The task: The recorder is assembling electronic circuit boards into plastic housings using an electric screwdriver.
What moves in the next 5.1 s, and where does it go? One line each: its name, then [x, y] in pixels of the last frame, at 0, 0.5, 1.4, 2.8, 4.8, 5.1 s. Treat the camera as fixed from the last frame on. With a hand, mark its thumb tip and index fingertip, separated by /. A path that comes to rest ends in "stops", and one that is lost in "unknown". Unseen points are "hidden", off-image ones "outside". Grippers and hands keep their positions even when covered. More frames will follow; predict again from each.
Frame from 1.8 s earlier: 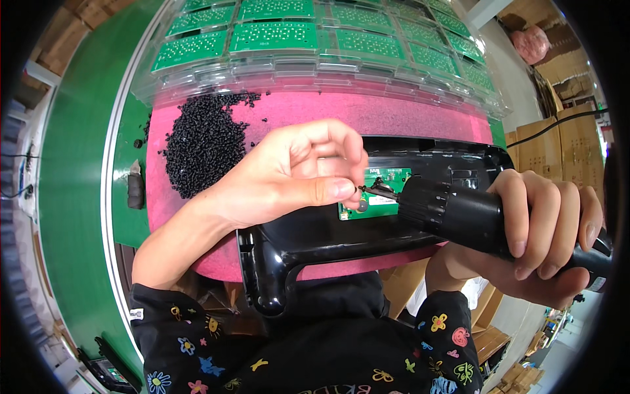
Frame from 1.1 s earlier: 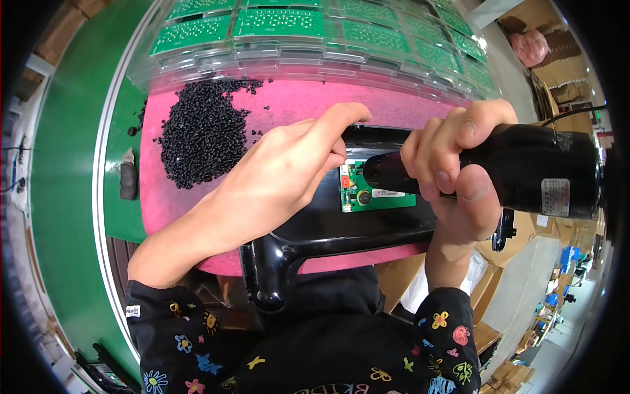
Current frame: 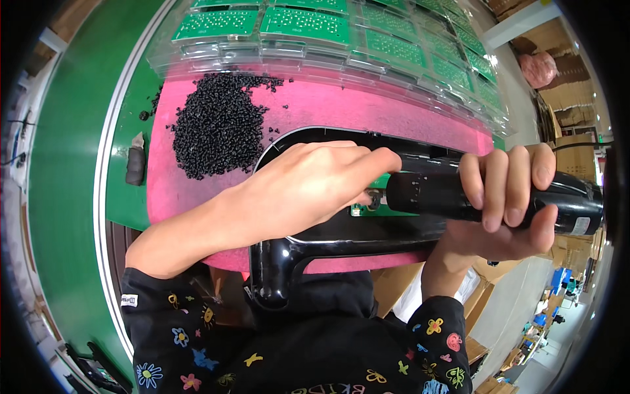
black electric screwdriver: [482, 197] [488, 202] [500, 215] [489, 246] [514, 224] [521, 202]
left hand: [359, 197]/[388, 162] [366, 202]/[385, 170] [364, 173]/[366, 163] [350, 209]/[353, 190] [277, 101]/[223, 6] [118, 313]/[55, 303]
right hand: [549, 215]/[539, 178] [556, 224]/[547, 184] [492, 263]/[499, 195] [452, 293]/[475, 242] [487, 262]/[492, 217] [511, 238]/[509, 189]

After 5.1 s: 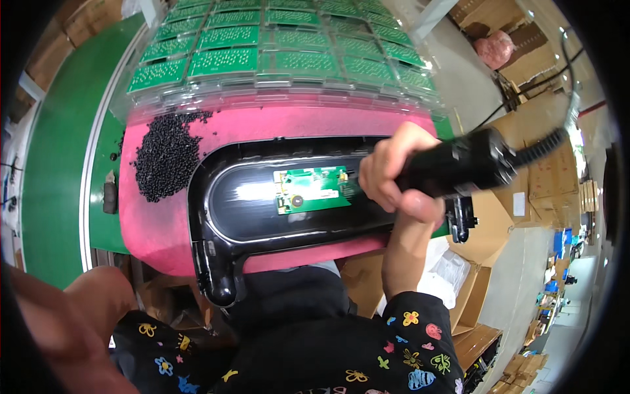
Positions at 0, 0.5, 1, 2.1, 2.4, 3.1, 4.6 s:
black electric screwdriver: [433, 171] [393, 109] [386, 106] stops
black plastic housing with circuit board: [315, 202] [315, 202] [315, 202] [43, 191] [43, 225] [53, 285] [53, 285]
right hand: [411, 209]/[400, 161] [421, 112]/[415, 105] [432, 251]/[475, 250] [372, 174]/[383, 157] [364, 172]/[371, 156] [425, 296]/[433, 306] [383, 326]/[382, 326]

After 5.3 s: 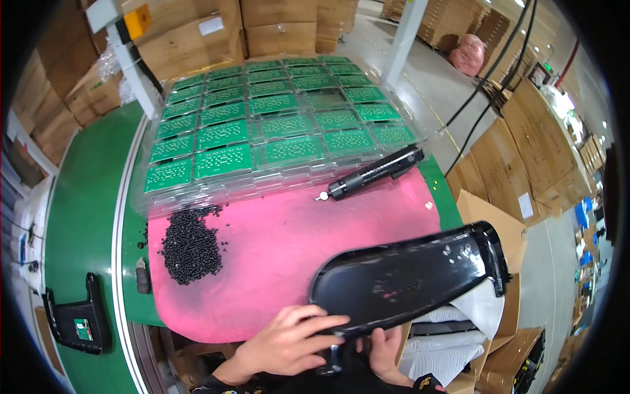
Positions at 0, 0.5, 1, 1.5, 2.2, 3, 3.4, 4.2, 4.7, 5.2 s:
black electric screwdriver: [377, 172] [377, 172] [377, 172] [377, 172] [377, 172] [377, 172] [377, 172] [377, 172] [387, 166] [363, 157]
black plastic housing: [404, 281] [347, 258] [337, 250] [325, 260] stops
green circuit board: [394, 136] [394, 136] [375, 117] [309, 237] [331, 277] [321, 249] [320, 249] [315, 249] [308, 248] [308, 248]
left hand: [322, 355]/[334, 340] [274, 254]/[280, 232] [254, 226]/[252, 218] [278, 244]/[285, 193] [298, 293]/[310, 249] [296, 278]/[298, 235] [292, 280]/[297, 236] [297, 275]/[295, 229] [211, 232]/[209, 223] [223, 214]/[222, 209]
right hand: [380, 326]/[385, 311] [393, 152]/[394, 142] [385, 130]/[382, 108] [320, 219]/[317, 213] [371, 264]/[361, 252] [359, 264]/[347, 224] [357, 262]/[347, 223] [362, 261]/[349, 216] [406, 146]/[412, 127] [344, 149]/[345, 131]

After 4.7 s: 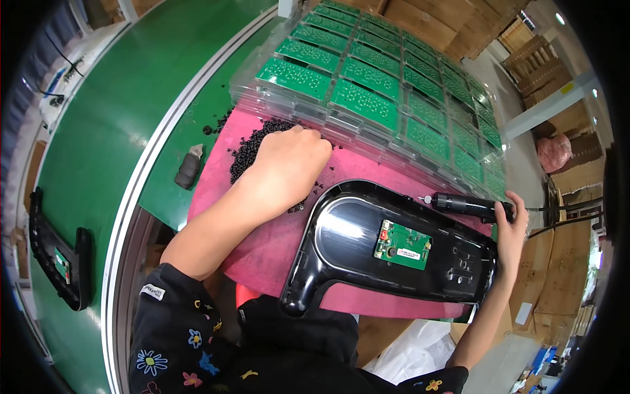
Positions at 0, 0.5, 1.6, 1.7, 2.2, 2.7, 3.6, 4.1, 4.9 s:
black electric screwdriver: [472, 206] [485, 197] [488, 266] [487, 266] [483, 268] [501, 254] [498, 237] [483, 261] [475, 260]
left hand: [307, 165]/[310, 154] [338, 158]/[340, 151] [393, 237]/[403, 222] [392, 239]/[403, 223] [392, 239]/[400, 225] [378, 233]/[389, 228] [350, 233]/[385, 233] [378, 235]/[392, 230] [386, 230]/[394, 219]
right hand: [500, 205]/[512, 193] [487, 185]/[490, 168] [521, 297]/[530, 274] [518, 298]/[529, 274] [505, 305]/[522, 279] [508, 263]/[516, 237] [481, 231]/[486, 218] [521, 282]/[527, 265] [496, 285]/[508, 260]

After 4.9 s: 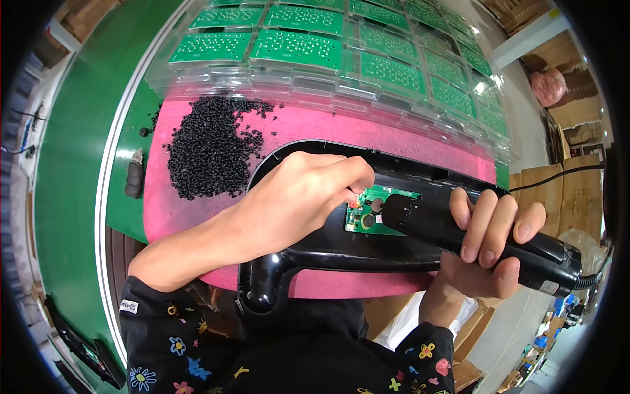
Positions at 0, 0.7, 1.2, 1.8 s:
left hand: [359, 199]/[365, 184] [358, 211]/[367, 203] [360, 216]/[366, 214] [357, 208]/[365, 203]
right hand: [509, 277]/[525, 235] [528, 274]/[538, 239] [535, 277]/[543, 245] [533, 273]/[541, 241]

